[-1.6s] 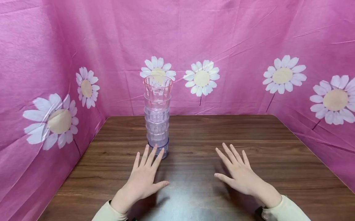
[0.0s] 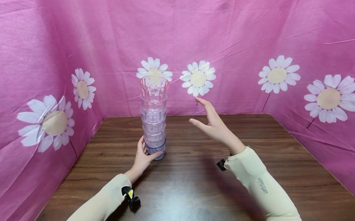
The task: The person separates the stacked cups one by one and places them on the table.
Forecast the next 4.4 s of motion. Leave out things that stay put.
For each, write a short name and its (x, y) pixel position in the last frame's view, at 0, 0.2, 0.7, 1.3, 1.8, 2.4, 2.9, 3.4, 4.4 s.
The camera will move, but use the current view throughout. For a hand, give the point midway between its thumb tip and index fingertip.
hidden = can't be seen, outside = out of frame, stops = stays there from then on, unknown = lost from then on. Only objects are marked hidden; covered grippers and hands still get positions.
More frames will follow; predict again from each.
pink translucent cup: (154, 93) (154, 93) (154, 93) (154, 93) (151, 92) (153, 85) (161, 77) (174, 77) (201, 87)
right hand: (197, 109) (194, 102) (181, 89) (165, 81) (158, 85) (161, 78) (172, 68) (183, 69) (210, 80)

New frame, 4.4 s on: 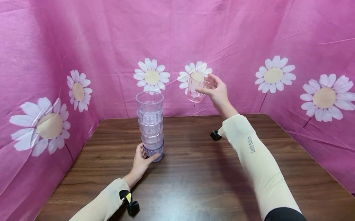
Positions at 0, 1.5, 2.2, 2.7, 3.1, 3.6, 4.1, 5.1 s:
pink translucent cup: (199, 87) (223, 117) (226, 124) stops
right hand: (207, 80) (231, 112) (234, 120) (235, 122) (240, 120) (231, 111) (209, 99) (166, 94)

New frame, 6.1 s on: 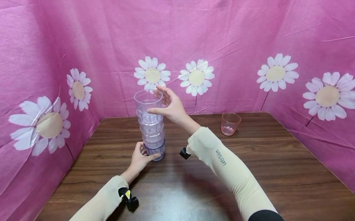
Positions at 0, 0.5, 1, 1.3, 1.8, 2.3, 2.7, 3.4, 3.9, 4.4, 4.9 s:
clear plastic cup: (149, 106) (151, 101) (156, 92) (163, 90) (182, 89) (198, 98) (207, 106) (209, 118) (209, 124) stops
right hand: (155, 97) (158, 93) (165, 84) (172, 82) (191, 84) (207, 91) (215, 99) (216, 114) (215, 120) stops

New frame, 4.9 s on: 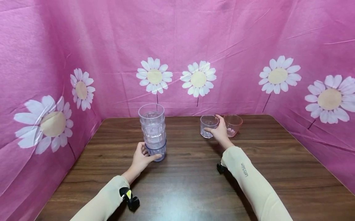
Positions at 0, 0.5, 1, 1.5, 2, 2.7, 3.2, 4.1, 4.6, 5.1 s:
clear plastic cup: (153, 118) (153, 118) (153, 118) (153, 118) (153, 118) (152, 118) (152, 118) (154, 110) (163, 102) (176, 101)
right hand: (215, 122) (214, 112) (200, 103) (179, 107) (162, 111) (158, 112) (158, 113) (161, 103) (172, 95) (185, 95)

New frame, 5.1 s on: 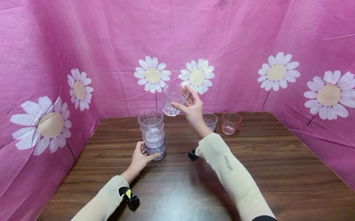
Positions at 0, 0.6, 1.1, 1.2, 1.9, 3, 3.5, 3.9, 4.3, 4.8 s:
clear plastic cup: (174, 100) (184, 110) (185, 118) (185, 120) (184, 125) stops
right hand: (183, 94) (191, 104) (191, 114) (190, 115) (188, 121) (189, 122) (187, 119) (180, 115) (173, 115) (163, 117)

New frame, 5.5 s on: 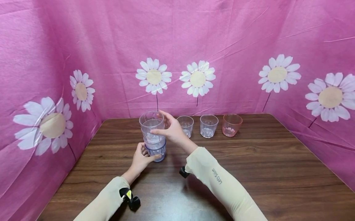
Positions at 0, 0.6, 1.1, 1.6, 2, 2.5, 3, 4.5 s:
clear plastic cup: (153, 126) (151, 125) (153, 126) (153, 122) (155, 119) (163, 116) (179, 119) (223, 137)
right hand: (159, 121) (156, 121) (158, 119) (159, 117) (161, 113) (169, 111) (187, 113) (232, 136)

